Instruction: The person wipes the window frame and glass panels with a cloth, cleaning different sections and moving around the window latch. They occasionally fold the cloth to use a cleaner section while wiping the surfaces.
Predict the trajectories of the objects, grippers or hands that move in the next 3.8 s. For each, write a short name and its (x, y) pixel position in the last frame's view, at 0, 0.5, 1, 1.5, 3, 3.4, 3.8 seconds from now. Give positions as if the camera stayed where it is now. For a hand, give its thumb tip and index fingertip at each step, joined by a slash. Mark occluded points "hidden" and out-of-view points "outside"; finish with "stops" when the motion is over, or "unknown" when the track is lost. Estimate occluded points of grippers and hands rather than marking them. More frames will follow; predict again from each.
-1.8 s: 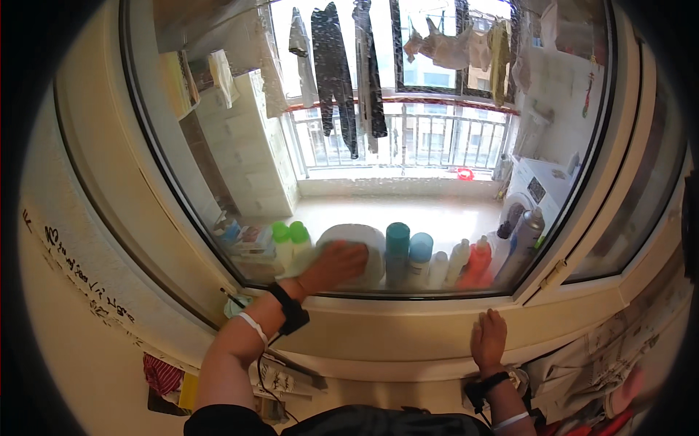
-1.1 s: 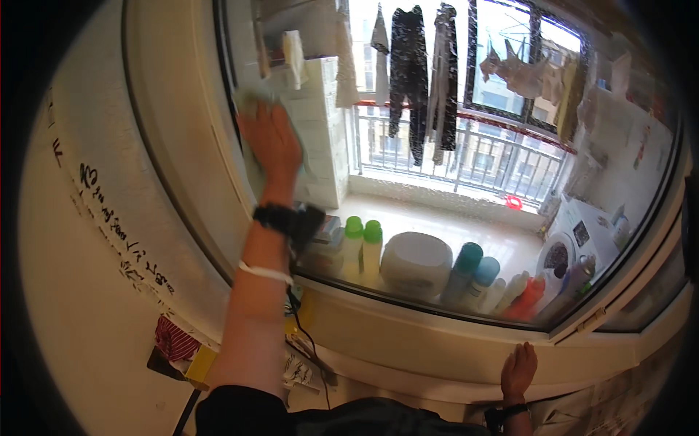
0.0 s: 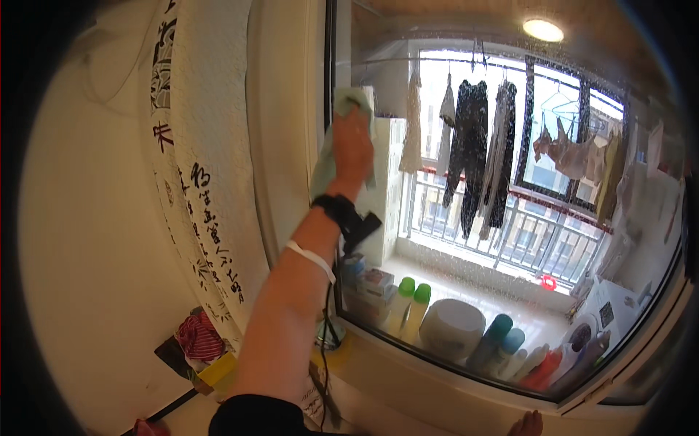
light green cleaning cloth: (347, 122) (322, 36) (315, 120) (274, 8) (413, 10) (627, 91) (649, 223)
left hand: (359, 116)/(350, 104) (334, 45)/(334, 36) (310, 139)/(321, 119) (287, 14)/outside (442, 17)/(429, 9) (646, 132)/(632, 110) (638, 262)/(646, 231)

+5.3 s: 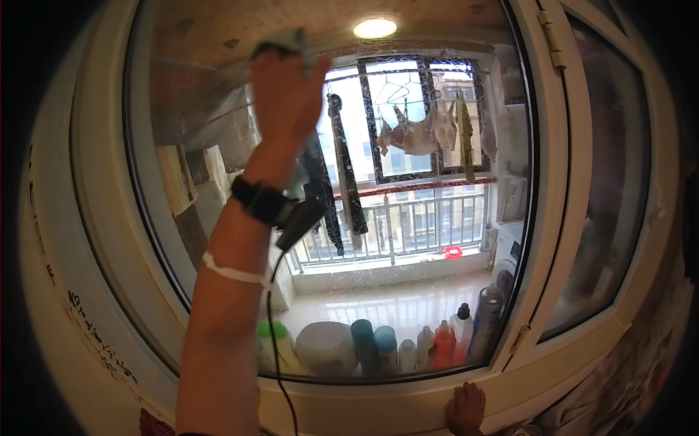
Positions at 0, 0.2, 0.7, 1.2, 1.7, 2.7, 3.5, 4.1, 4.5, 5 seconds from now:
light green cleaning cloth: (284, 52) (400, 86) (222, 153) (338, 103) (223, 204) (395, 325) (473, 377) (468, 365) (468, 389) (464, 358)
left hand: (329, 64)/(302, 59) (432, 131)/(402, 103) (245, 161)/(225, 146) (358, 146)/(327, 123) (233, 226)/(217, 202) (364, 308)/(385, 302) (502, 348)/(513, 353) (471, 328)/(475, 327) (440, 380)/(460, 359) (424, 336)/(433, 319)

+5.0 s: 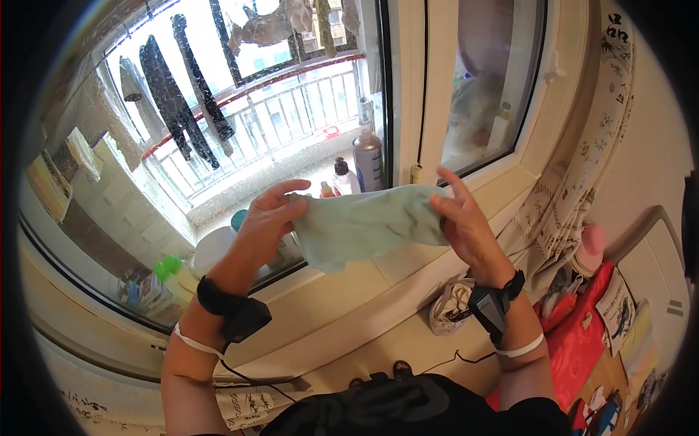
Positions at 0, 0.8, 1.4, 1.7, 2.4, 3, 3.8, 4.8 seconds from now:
light green cleaning cloth: (369, 223) (377, 227) (334, 224) (154, 132) (325, 285) (337, 266) (239, 77) outside
left hand: (302, 202)/(308, 182) (296, 190)/(304, 202) (297, 184)/(311, 180) (92, 112)/(105, 93) (162, 60)/(183, 39) (293, 221)/(310, 194) (251, 104)/(271, 57) outside
right hand: (435, 187)/(430, 173) (434, 205)/(436, 216) (413, 186)/(387, 191) (416, 217)/(410, 220) (352, 269)/(352, 244) (342, 244)/(332, 255) (393, 247)/(393, 240) (393, 255)/(394, 246)

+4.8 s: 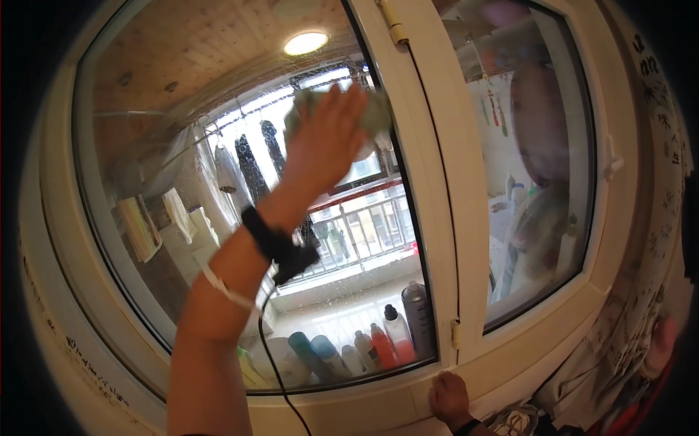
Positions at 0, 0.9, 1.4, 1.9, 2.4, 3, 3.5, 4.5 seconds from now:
light green cleaning cloth: (341, 116) (208, 204) (257, 293) (150, 203) (213, 314) (113, 247) (234, 341) (400, 336)
left hand: (359, 129)/(361, 91) (226, 213)/(217, 178) (267, 308)/(268, 281) (162, 212)/(144, 188) (225, 321)/(203, 299) (124, 257)/(107, 244) (249, 345)/(219, 330) (414, 348)/(428, 328)

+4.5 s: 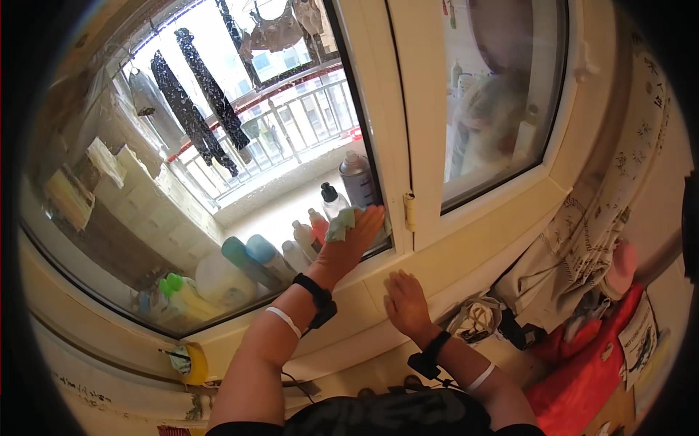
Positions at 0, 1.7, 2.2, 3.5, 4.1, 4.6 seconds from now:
light green cleaning cloth: (345, 223) (399, 276) (444, 254) (489, 229) (539, 191) (518, 216)
left hand: (363, 236)/(376, 212) (260, 335)/(256, 327) (260, 333)/(259, 326) (365, 293)/(362, 281) (355, 298)/(353, 288) (363, 274)/(356, 274)
right hand: (389, 296)/(390, 281) (380, 292)/(391, 278) (434, 267)/(446, 247) (474, 243)/(481, 225) (528, 193)/(538, 184) (510, 231)/(511, 210)

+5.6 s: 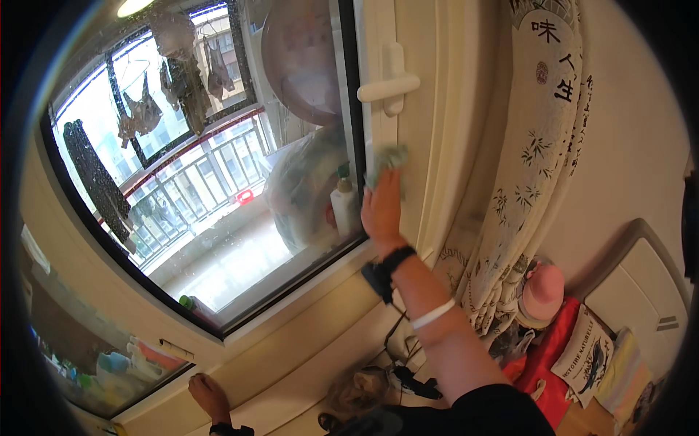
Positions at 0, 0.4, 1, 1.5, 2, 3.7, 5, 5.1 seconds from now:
light green cleaning cloth: (388, 163) (375, 173) (373, 204) (369, 212) (358, 253) (371, 272) (276, 299) (266, 295)
right hand: (368, 188)/(384, 164) (370, 200)/(377, 172) (368, 202)/(383, 194) (366, 207)/(382, 200) (366, 254)/(362, 239) (360, 282)/(368, 267) (281, 300)/(274, 299) (272, 293)/(267, 292)

